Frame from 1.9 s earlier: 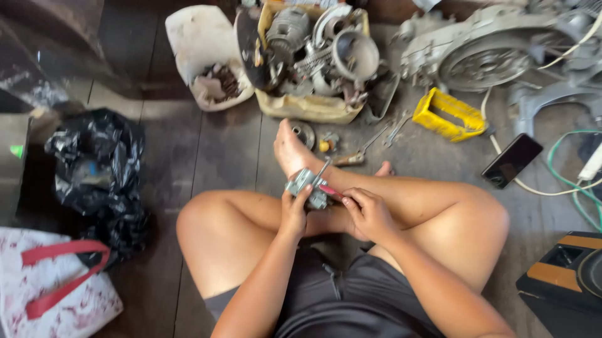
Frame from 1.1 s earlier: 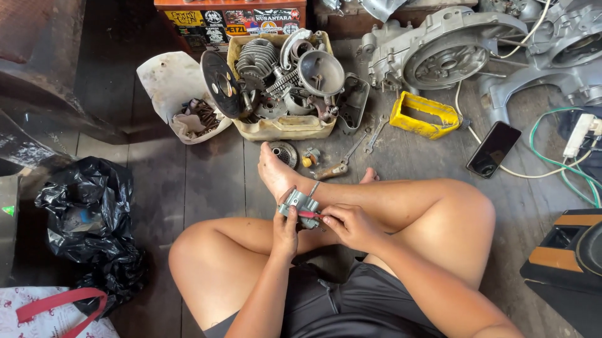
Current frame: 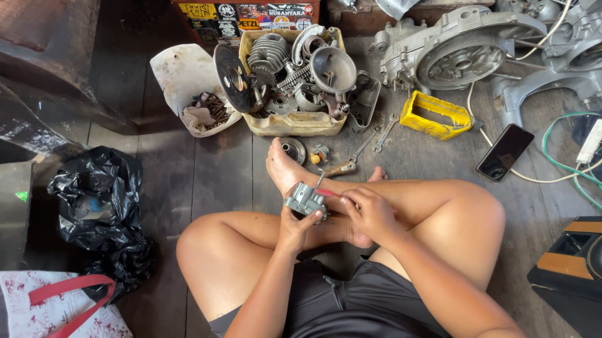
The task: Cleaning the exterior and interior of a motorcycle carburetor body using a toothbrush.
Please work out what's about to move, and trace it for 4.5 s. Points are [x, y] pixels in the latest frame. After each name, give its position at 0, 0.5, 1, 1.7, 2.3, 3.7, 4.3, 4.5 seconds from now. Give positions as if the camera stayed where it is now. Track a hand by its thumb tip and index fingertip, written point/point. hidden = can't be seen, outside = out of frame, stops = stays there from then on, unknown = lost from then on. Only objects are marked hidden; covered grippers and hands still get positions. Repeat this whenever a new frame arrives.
grey metal carburetor body: [306, 201] [305, 202] [308, 198] [311, 200] [311, 204] [323, 213] stops
red toothbrush: [332, 195] [327, 196] [329, 192] [332, 193] [346, 193] [347, 201] stops
left hand: [322, 212]/[300, 187] [323, 215]/[301, 190] [329, 215]/[302, 184] [323, 219]/[298, 182] [317, 220]/[299, 181] [333, 231]/[314, 184] [331, 229]/[318, 190] [331, 229]/[318, 190]
right hand: [343, 200]/[338, 197] [339, 202]/[339, 199] [338, 196]/[338, 193] [341, 198]/[337, 199] [346, 197]/[345, 192] [346, 200]/[346, 203] [339, 195]/[354, 196] [336, 200]/[355, 199]

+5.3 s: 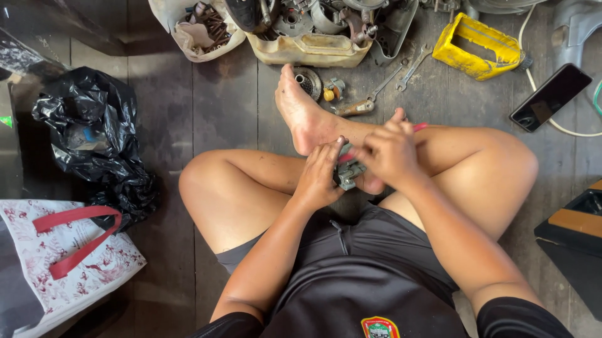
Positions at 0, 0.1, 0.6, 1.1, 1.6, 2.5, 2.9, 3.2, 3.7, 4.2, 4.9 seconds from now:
grey metal carburetor body: [348, 169] [348, 169] [345, 167] [341, 166] [318, 166] [314, 165] [310, 171] [313, 171] [317, 170] [319, 166] [323, 163]
red toothbrush: [367, 149] [378, 139] [376, 146] [374, 142] [377, 140] [394, 203] [388, 222] [357, 214] [358, 203] [367, 189] [381, 139]
left hand: [348, 182]/[341, 138] [347, 182]/[340, 138] [348, 182]/[336, 136] [345, 180]/[331, 134] [288, 152]/[324, 140] [290, 152]/[323, 139] [284, 157]/[327, 143] [289, 158]/[330, 143] [301, 160]/[332, 140] [309, 154]/[315, 138] [332, 168]/[316, 136]
right hand: [348, 149]/[369, 152] [362, 140]/[381, 143] [363, 144]/[381, 149] [360, 142]/[375, 147] [381, 147]/[374, 141] [362, 197]/[365, 186] [370, 218]/[364, 206] [339, 200]/[336, 194] [340, 190]/[334, 186] [343, 178]/[340, 174] [375, 134]/[372, 135]

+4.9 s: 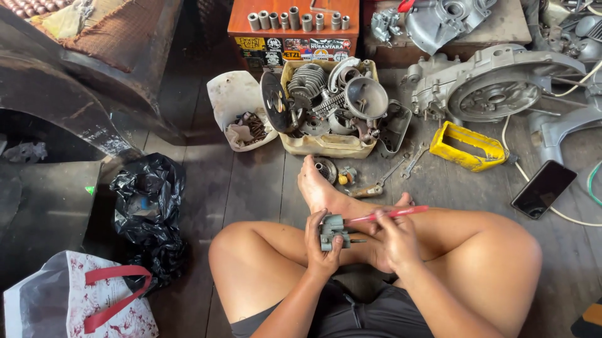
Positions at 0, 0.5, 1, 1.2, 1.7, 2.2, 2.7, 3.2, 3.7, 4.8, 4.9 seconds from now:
grey metal carburetor body: [334, 233] [340, 232] [332, 233] [331, 233] [333, 231] [333, 225] [370, 207] [405, 190] [365, 214] [335, 212] [331, 211]
red toothbrush: [384, 215] [381, 211] [384, 216] [381, 213] [377, 219] [410, 209] [389, 225] [419, 214] [391, 231] [444, 236] [428, 242]
left hand: [341, 237]/[327, 210] [350, 236]/[335, 208] [327, 227]/[327, 208] [324, 225]/[328, 209] [322, 219]/[333, 207] [311, 210]/[329, 201] [325, 244]/[305, 202] [193, 222]/[183, 228] [353, 244]/[339, 188] [311, 203]/[332, 192] [309, 200]/[335, 189]
right hand: [378, 210]/[376, 212] [371, 209]/[368, 212] [370, 217]/[362, 216] [368, 215]/[363, 219] [358, 219]/[358, 222] [398, 209]/[395, 213] [382, 225]/[375, 209] [414, 210]/[402, 197] [375, 235]/[387, 196] [428, 235]/[434, 226] [410, 240]/[417, 232]

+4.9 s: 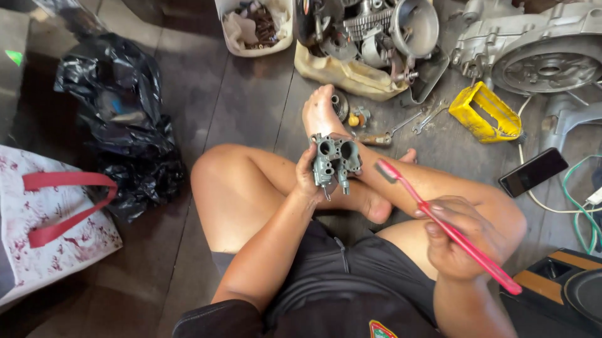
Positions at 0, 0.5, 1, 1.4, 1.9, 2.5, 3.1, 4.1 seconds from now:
grey metal carburetor body: [335, 161] [336, 165] [338, 175] [338, 176] [342, 179] [338, 177] stops
red toothbrush: [444, 225] [388, 206] [393, 224] [384, 221] [392, 223] [383, 213] [394, 197] [391, 199]
left hand: [313, 143]/[346, 137] [316, 147]/[344, 142] [330, 160]/[352, 158] [330, 165]/[353, 152] [334, 169]/[357, 160] [331, 166]/[355, 159] stops
right hand: [425, 217]/[436, 211] [373, 201]/[371, 193] [379, 228]/[382, 215] [369, 228]/[372, 214] [375, 229]/[376, 216] [367, 216]/[368, 206] [374, 200]/[376, 189] [371, 199]/[370, 192]

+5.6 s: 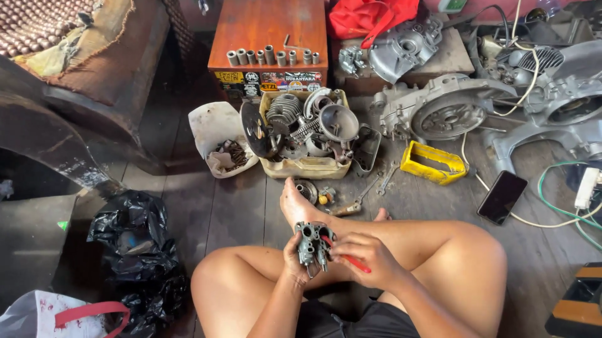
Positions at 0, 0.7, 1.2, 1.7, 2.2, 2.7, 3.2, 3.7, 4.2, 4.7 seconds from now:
red toothbrush: [346, 256] [353, 250] [353, 251] [357, 250] [354, 247] [358, 237] [358, 243] [355, 251] [354, 250] [385, 230]
left hand: [298, 232]/[320, 225] [300, 233]/[320, 227] [298, 234]/[319, 222] [298, 233]/[320, 225] [298, 233]/[321, 227] [301, 231]/[324, 226] [299, 232]/[321, 228] [294, 228]/[322, 228] [296, 229]/[311, 225] [284, 228]/[304, 225]
right hand: [337, 261]/[332, 255] [341, 257]/[338, 246] [342, 258]/[340, 248] [347, 256]/[341, 246] [341, 252]/[339, 246] [349, 245]/[348, 240] [344, 250]/[342, 244] [344, 259]/[339, 249] [341, 258]/[339, 246] [373, 232]/[366, 229]

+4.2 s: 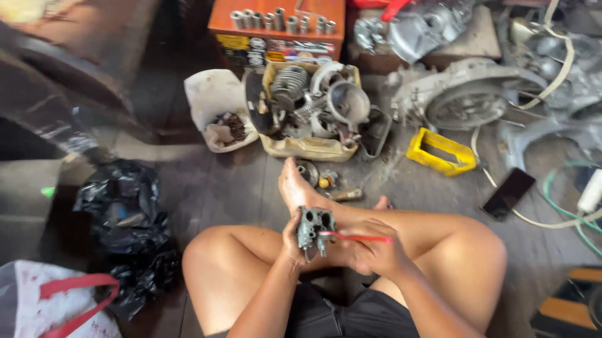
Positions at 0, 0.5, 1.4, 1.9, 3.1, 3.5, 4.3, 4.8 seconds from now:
red toothbrush: [357, 238] [390, 219] [379, 244] [363, 246] [367, 231] [360, 239] [369, 235] [359, 240]
left hand: [297, 212]/[313, 208] [285, 210]/[305, 207] [291, 219]/[318, 204] [305, 224]/[331, 215] [322, 230]/[320, 204] [320, 235]/[327, 216] [319, 228]/[328, 213] [315, 231]/[329, 215]
right hand: [344, 244]/[343, 233] [378, 220]/[371, 216] [369, 248]/[370, 239] [356, 252]/[350, 241] [362, 235]/[357, 230] [347, 244]/[346, 237] [361, 240]/[360, 233] [346, 243]/[347, 235]

